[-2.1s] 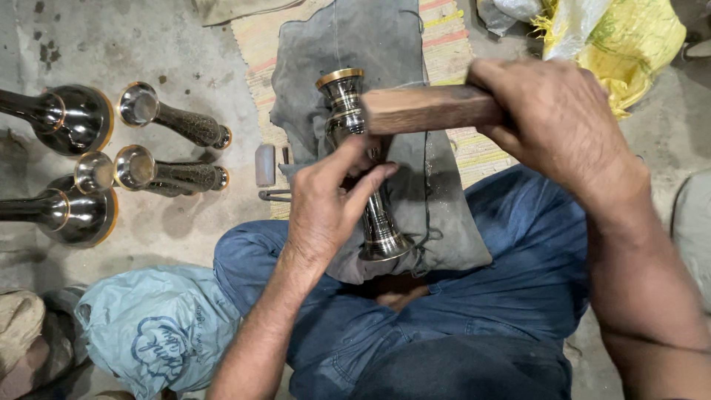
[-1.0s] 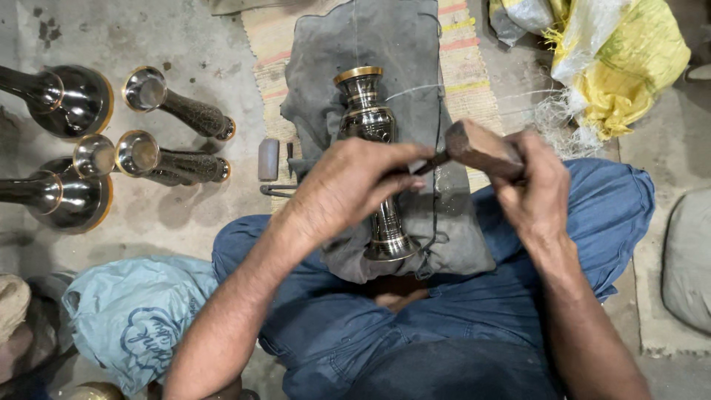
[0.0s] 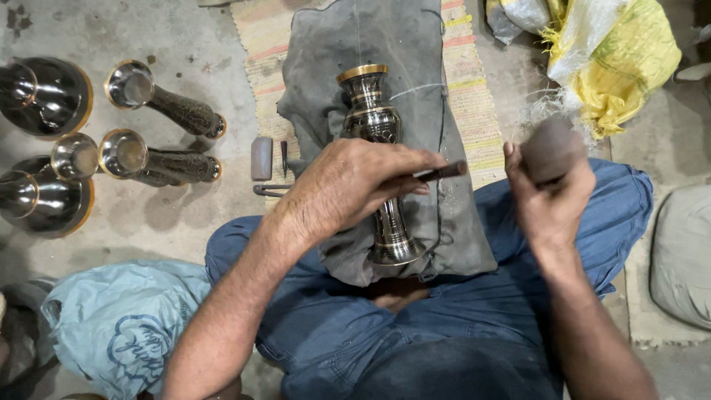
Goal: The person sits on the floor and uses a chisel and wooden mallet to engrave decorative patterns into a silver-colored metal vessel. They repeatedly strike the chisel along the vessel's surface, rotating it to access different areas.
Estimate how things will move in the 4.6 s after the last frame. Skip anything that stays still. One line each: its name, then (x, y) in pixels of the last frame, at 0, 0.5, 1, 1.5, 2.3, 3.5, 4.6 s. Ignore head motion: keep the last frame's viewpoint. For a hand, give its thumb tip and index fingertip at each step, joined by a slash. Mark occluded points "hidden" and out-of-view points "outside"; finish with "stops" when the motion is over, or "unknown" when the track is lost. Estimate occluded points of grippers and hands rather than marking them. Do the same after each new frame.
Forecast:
wooden mallet stick: (551, 153) (500, 119) (413, 102) (395, 104) (483, 86) (541, 158) (418, 86)
metal chisel: (435, 173) (397, 164) (349, 176) (347, 169) (392, 152) (428, 180) (348, 157)
left hand: (420, 194)/(440, 162) (397, 183)/(394, 147) (369, 180)/(346, 177) (374, 179)/(353, 177) (401, 171)/(389, 143) (410, 194)/(436, 165) (368, 178)/(344, 153)
right hand: (513, 157)/(530, 158) (496, 144)/(515, 125) (431, 112)/(424, 65) (430, 91)/(415, 63) (492, 124)/(509, 88) (511, 132)/(539, 129) (444, 99)/(447, 70)

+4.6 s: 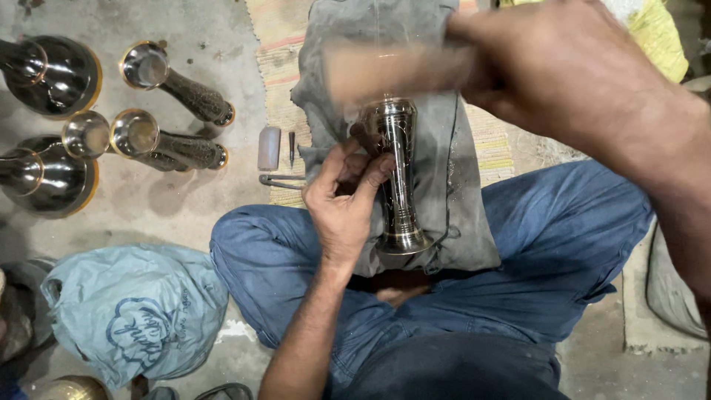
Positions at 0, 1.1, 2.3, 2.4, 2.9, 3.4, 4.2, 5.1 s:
wooden mallet stick: (444, 69) (430, 71) (524, 106) (519, 104) (499, 127) (435, 69) (368, 71) (497, 80)
metal chisel: (367, 140) (360, 146) (391, 139) (393, 143) (399, 161) (365, 135) (301, 156) hidden
left hand: (385, 163)/(363, 137) (381, 156)/(360, 136) (387, 156)/(396, 123) (390, 160)/(399, 126) (391, 172)/(402, 139) (371, 156)/(368, 131) (317, 154)/(303, 142) (418, 147)/(398, 135)
right hand: (468, 84)/(474, 53) (448, 50)/(457, 35) (510, 114)/(534, 87) (505, 106)/(533, 85) (492, 101)/(511, 92) (447, 75)/(453, 33) (379, 130)/(392, 46) (509, 87)/(513, 40)

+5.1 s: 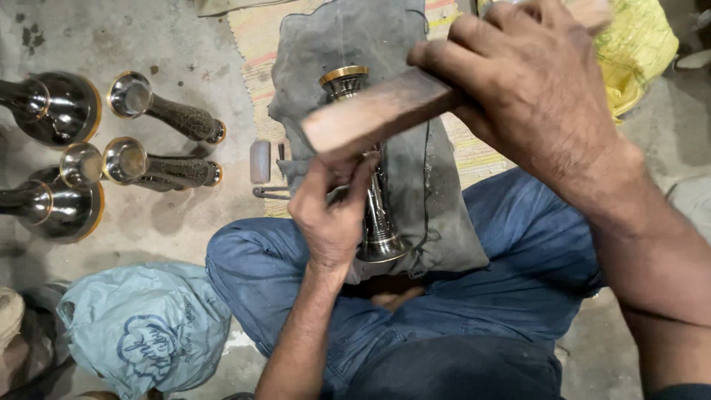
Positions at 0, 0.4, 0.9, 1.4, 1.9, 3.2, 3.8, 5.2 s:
wooden mallet stick: (428, 93) (449, 110) (479, 87) (473, 102) (481, 104) (488, 131) (474, 90) (380, 95)
metal chisel: hidden hidden (385, 147) (394, 137) (404, 134) (419, 138) (376, 138) (335, 152)
left hand: (370, 161)/(348, 151) (381, 169)/(366, 154) (393, 160)/(381, 137) (399, 151)/(386, 118) (409, 151)/(398, 116) (412, 158)/(421, 123) (377, 157)/(369, 120) (356, 161)/(334, 157)
right hand: (443, 99)/(433, 56) (467, 93)/(476, 66) (477, 110)/(497, 68) (488, 116)/(503, 83) (492, 116)/(507, 94) (490, 144)/(505, 130) (468, 106)/(488, 73) (405, 78)/(413, 59)

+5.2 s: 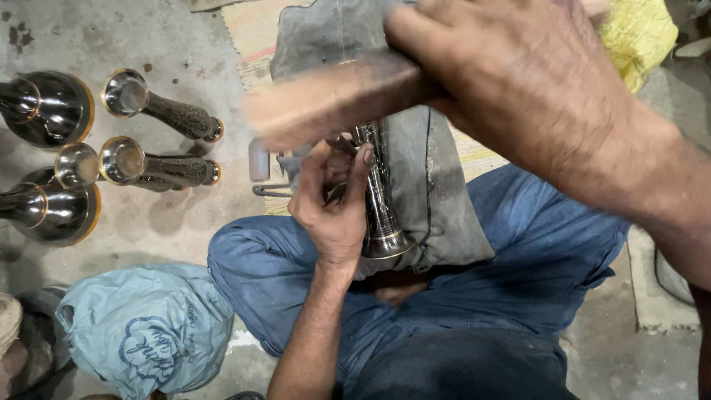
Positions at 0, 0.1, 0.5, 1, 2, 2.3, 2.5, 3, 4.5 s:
wooden mallet stick: (394, 86) (409, 88) (447, 72) (495, 77) (486, 124) (479, 107) (476, 55) (422, 74) (403, 96)
metal chisel: (343, 147) (349, 145) (374, 136) (408, 124) (413, 139) (389, 132) (382, 123) (348, 141) (344, 160)
left hand: (365, 155)/(342, 152) (367, 154)/(344, 147) (380, 149)/(362, 128) (407, 150)/(400, 115) (408, 158)/(422, 122) (393, 151)/(392, 110) (383, 150)/(373, 114) (360, 155)/(339, 127) (364, 161)/(339, 149)
right hand: (420, 68)/(430, 48) (435, 64)/(441, 45) (458, 62)/(467, 31) (480, 110)/(496, 85) (496, 120)/(516, 116) (483, 107)/(503, 94) (478, 94)/(491, 67) (438, 70)/(440, 37) (420, 101)/(411, 51)

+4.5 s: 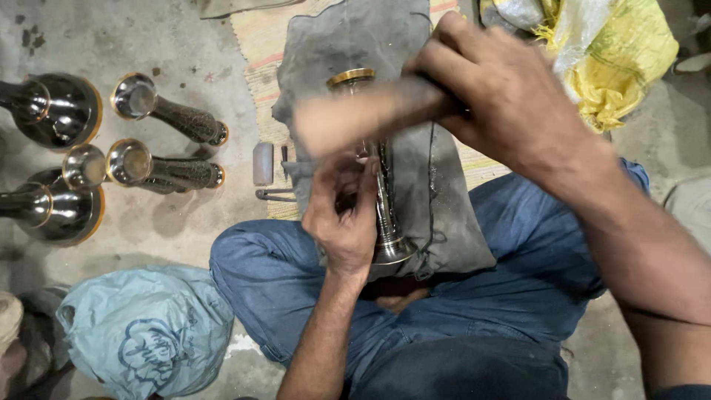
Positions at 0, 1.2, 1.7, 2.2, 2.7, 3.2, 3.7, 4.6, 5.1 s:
wooden mallet stick: (409, 106) (474, 85) (481, 109) (556, 116) (537, 115) (483, 102) (422, 93) (410, 133) (405, 111)
metal chisel: (349, 166) (394, 130) (411, 122) (443, 142) (434, 138) (401, 129) (352, 157) hidden hidden
left hand: (368, 167)/(345, 155) (404, 149)/(391, 114) (417, 146)/(415, 108) (427, 161)/(448, 127) (422, 157)/(438, 124) (401, 148)/(395, 109) (368, 165)/(350, 151) (371, 184)/(352, 179) (349, 178)/(319, 165)
right hand: (424, 110)/(417, 63) (487, 104)/(498, 59) (491, 117)/(503, 104) (496, 121)/(510, 130) (497, 126)/(520, 122) (493, 112)/(513, 87) (452, 88)/(467, 57) (455, 112)/(449, 76) (443, 90)/(432, 66)

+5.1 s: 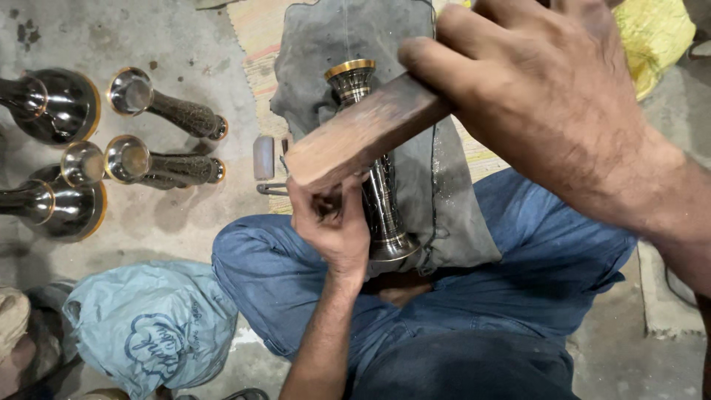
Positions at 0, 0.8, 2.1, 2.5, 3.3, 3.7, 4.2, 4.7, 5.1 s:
wooden mallet stick: (405, 107) (394, 96) (506, 154) (491, 124) (400, 82) (325, 118) (339, 156) (352, 153) (348, 68)
metal chisel: hidden hidden (425, 159) (399, 149) (341, 153) (325, 170) (311, 174) (296, 178) (284, 182)
left hand: (349, 176)/(317, 162) (362, 161)/(344, 160) (409, 171)/(432, 143) (397, 165)/(405, 132) (352, 163)/(338, 145) (347, 174)/(326, 172) (348, 187)/(340, 194) (355, 193)/(331, 185) (297, 177)/(277, 161)
right hand: (446, 84)/(435, 58) (437, 74)/(440, 54) (501, 123)/(523, 127) (500, 125)/(517, 100) (421, 67)/(430, 40) (382, 69)/(353, 53) (400, 96)/(362, 77) (407, 121)/(372, 85) (342, 139)/(355, 39)

